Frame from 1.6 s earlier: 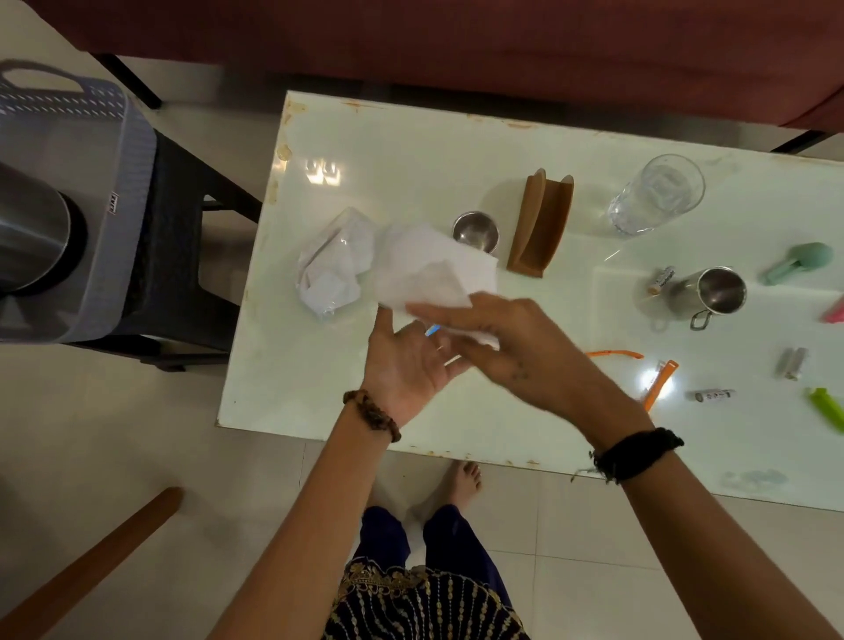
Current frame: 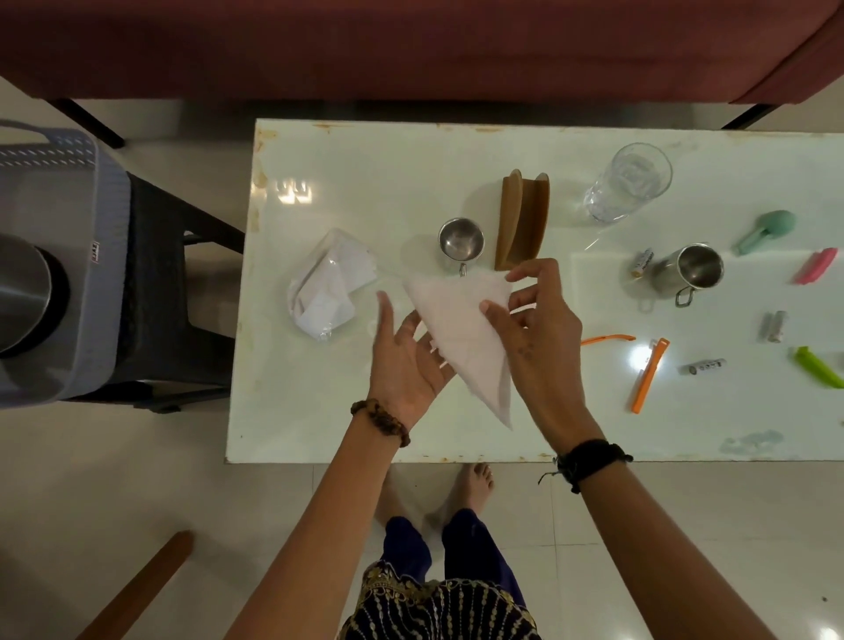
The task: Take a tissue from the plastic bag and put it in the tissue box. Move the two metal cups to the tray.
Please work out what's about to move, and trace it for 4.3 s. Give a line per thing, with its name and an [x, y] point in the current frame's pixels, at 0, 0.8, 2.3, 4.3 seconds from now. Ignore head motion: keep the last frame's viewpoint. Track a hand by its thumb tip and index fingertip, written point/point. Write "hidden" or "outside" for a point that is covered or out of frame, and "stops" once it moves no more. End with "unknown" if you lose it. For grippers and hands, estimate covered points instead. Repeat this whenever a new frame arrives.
white folded tissue: [468, 330] [551, 209] [538, 196] [537, 200]
left hand: [397, 293]/[440, 293] [544, 211]/[547, 199] [524, 209]/[521, 188] [474, 266]/[484, 275]
right hand: [484, 297]/[499, 274] [550, 261]/[560, 179] [549, 217]/[541, 202] [671, 286]/[665, 295]

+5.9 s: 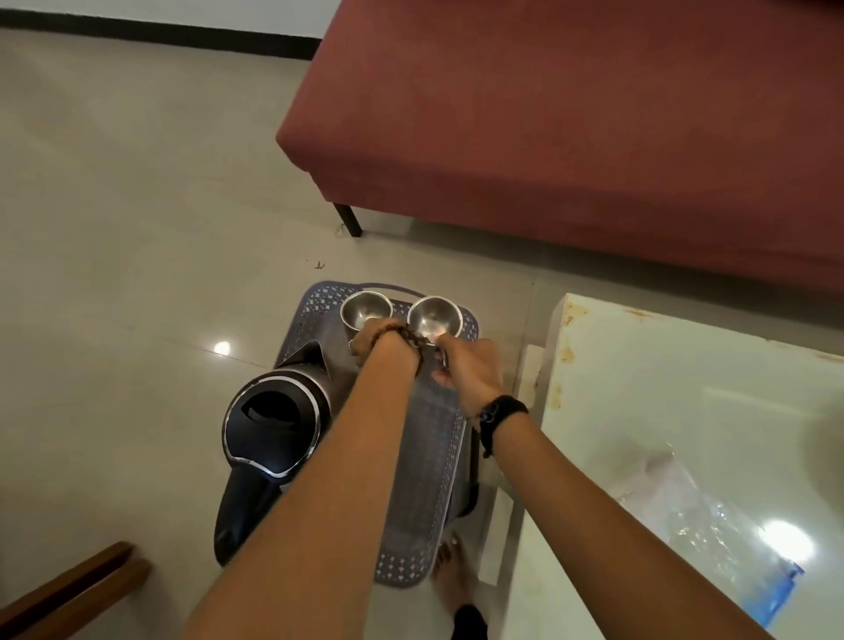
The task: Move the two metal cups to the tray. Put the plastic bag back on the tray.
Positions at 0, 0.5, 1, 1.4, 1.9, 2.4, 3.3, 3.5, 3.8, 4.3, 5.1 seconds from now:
taller steel cup: [434, 319] [405, 325] [397, 326] stops
clear zip bag with tissues: [699, 528] [699, 528] [699, 528] [699, 528] [699, 528] [693, 551] outside outside outside outside [502, 335]
right hand: [437, 340]/[436, 350] [403, 344]/[402, 354] [408, 372]/[403, 379] [628, 482]/[610, 479] [795, 633]/[793, 622] [774, 595]/[778, 606] outside outside outside outside [531, 387]/[515, 387]

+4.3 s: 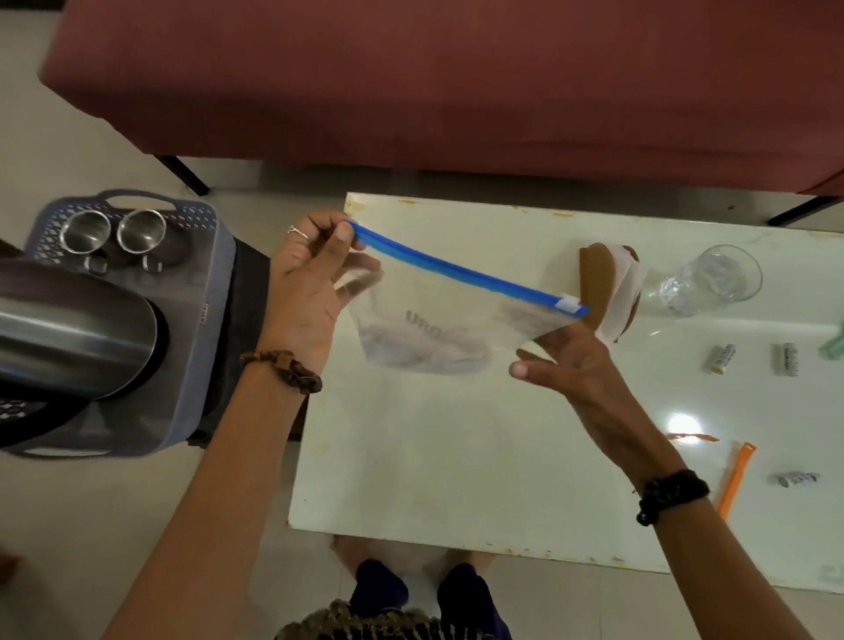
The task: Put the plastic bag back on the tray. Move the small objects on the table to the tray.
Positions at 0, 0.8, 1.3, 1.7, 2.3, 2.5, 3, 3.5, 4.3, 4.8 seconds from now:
clear zip bag with tissues: [442, 310] [164, 187] [109, 231] [110, 251] [96, 237] [102, 235] [97, 227] [92, 223] stops
left hand: [349, 225]/[357, 227] [83, 189]/[73, 192] [45, 232]/[37, 242] [31, 241]/[64, 257] [40, 271]/[62, 275] [48, 272]/[50, 294] [52, 263]/[24, 286] [39, 272]/[37, 273] [159, 230]/[165, 221] [557, 392]/[570, 388]
right hand: [499, 374]/[505, 310] [183, 228]/[168, 230] [120, 269]/[127, 241] [103, 280]/[109, 273] [119, 272]/[115, 273] [132, 290]/[131, 272] [137, 282]/[141, 276] [136, 280]/[129, 278] [204, 244]/[196, 231] [621, 385]/[623, 375]

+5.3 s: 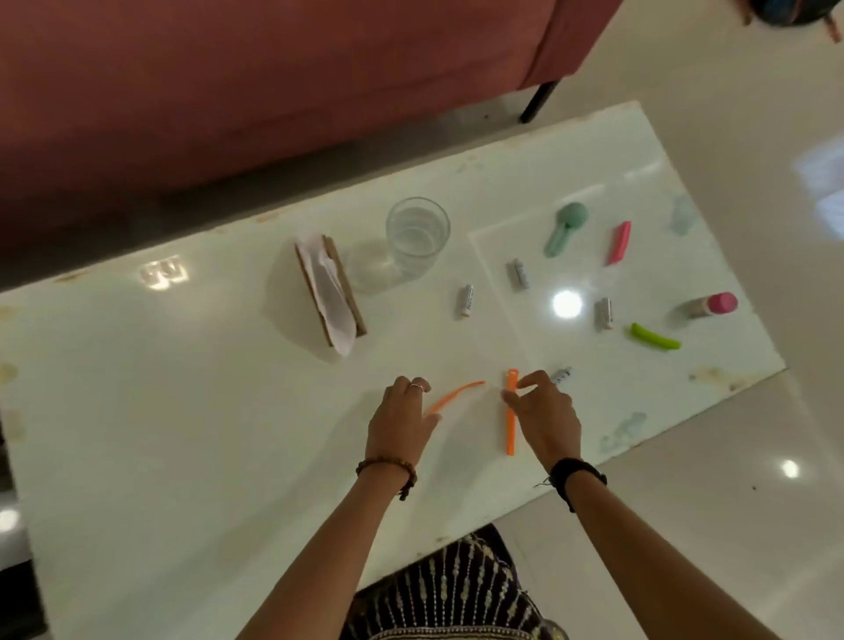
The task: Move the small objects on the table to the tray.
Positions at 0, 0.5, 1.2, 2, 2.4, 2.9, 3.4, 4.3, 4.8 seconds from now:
curved orange bag clip: [455, 393] [460, 386] outside outside outside stops
straight orange bag clip: [512, 413] [503, 410] outside outside outside stops
small white battery: [466, 301] [466, 301] [466, 301] [466, 301] [466, 301] [466, 301] [469, 293] [72, 463] outside
small white battery: [561, 376] [561, 376] [561, 376] [561, 376] [561, 376] [561, 376] [557, 381] [197, 443] outside
left hand: [437, 409]/[429, 387] [450, 400]/[451, 397] outside outside outside [415, 428]/[419, 436] [478, 305]/[472, 287] [116, 459]/[80, 434] outside
right hand: [504, 390]/[517, 387] [501, 401]/[507, 409] outside outside outside [462, 393]/[459, 408] [559, 368]/[577, 376] [157, 446]/[161, 424] outside

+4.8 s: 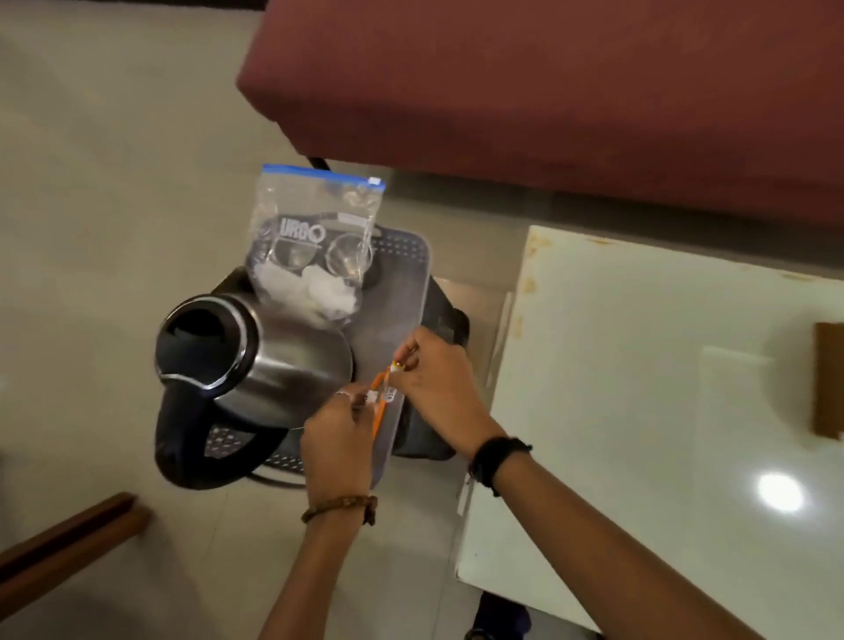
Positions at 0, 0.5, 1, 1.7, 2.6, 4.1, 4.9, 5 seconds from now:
small white battery: [371, 397] [357, 417] [353, 424] stops
small white battery: [392, 383] [382, 432] hidden hidden hidden hidden [373, 442] [373, 442]
small white battery: outside outside outside outside outside [340, 426] [334, 439] [334, 439]
left hand: [372, 393]/[369, 388] [364, 421]/[365, 412] [439, 408]/[449, 407] outside outside [333, 421]/[340, 428] [681, 516]/[700, 523] [767, 558]/[795, 575]
right hand: [393, 374]/[395, 365] [375, 380]/[369, 390] [484, 376]/[482, 386] outside outside [366, 416]/[356, 430] [745, 527]/[736, 522] outside

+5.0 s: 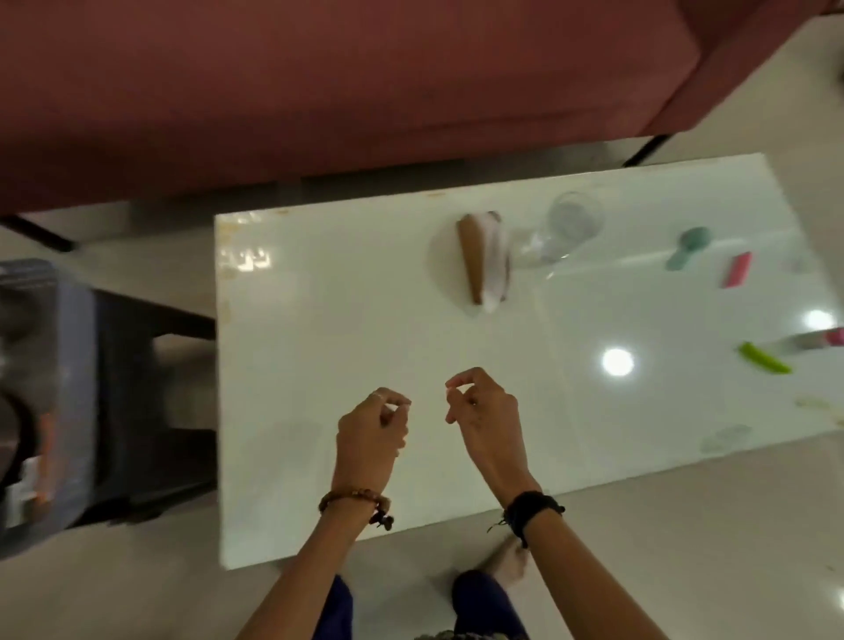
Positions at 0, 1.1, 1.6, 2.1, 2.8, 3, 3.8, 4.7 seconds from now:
pink bag clip: [737, 269] [737, 269] [752, 270] [676, 315] [311, 534] [183, 528] outside outside
lime green bag clip: [764, 358] [764, 358] [768, 345] [712, 346] [387, 486] [260, 471] outside outside
left hand: [398, 407]/[411, 409] [736, 318]/[720, 300] [744, 279]/[735, 280] [672, 334]/[672, 332] [319, 540]/[325, 535] [216, 535]/[217, 536] [12, 459]/[27, 476] [221, 454]/[226, 451]
right hand: [452, 391]/[446, 390] [787, 353]/[788, 343] [777, 346]/[773, 348] [708, 343]/[709, 349] [384, 476]/[393, 472] [266, 458]/[272, 456] [6, 423]/[14, 394] [252, 436]/[253, 408]

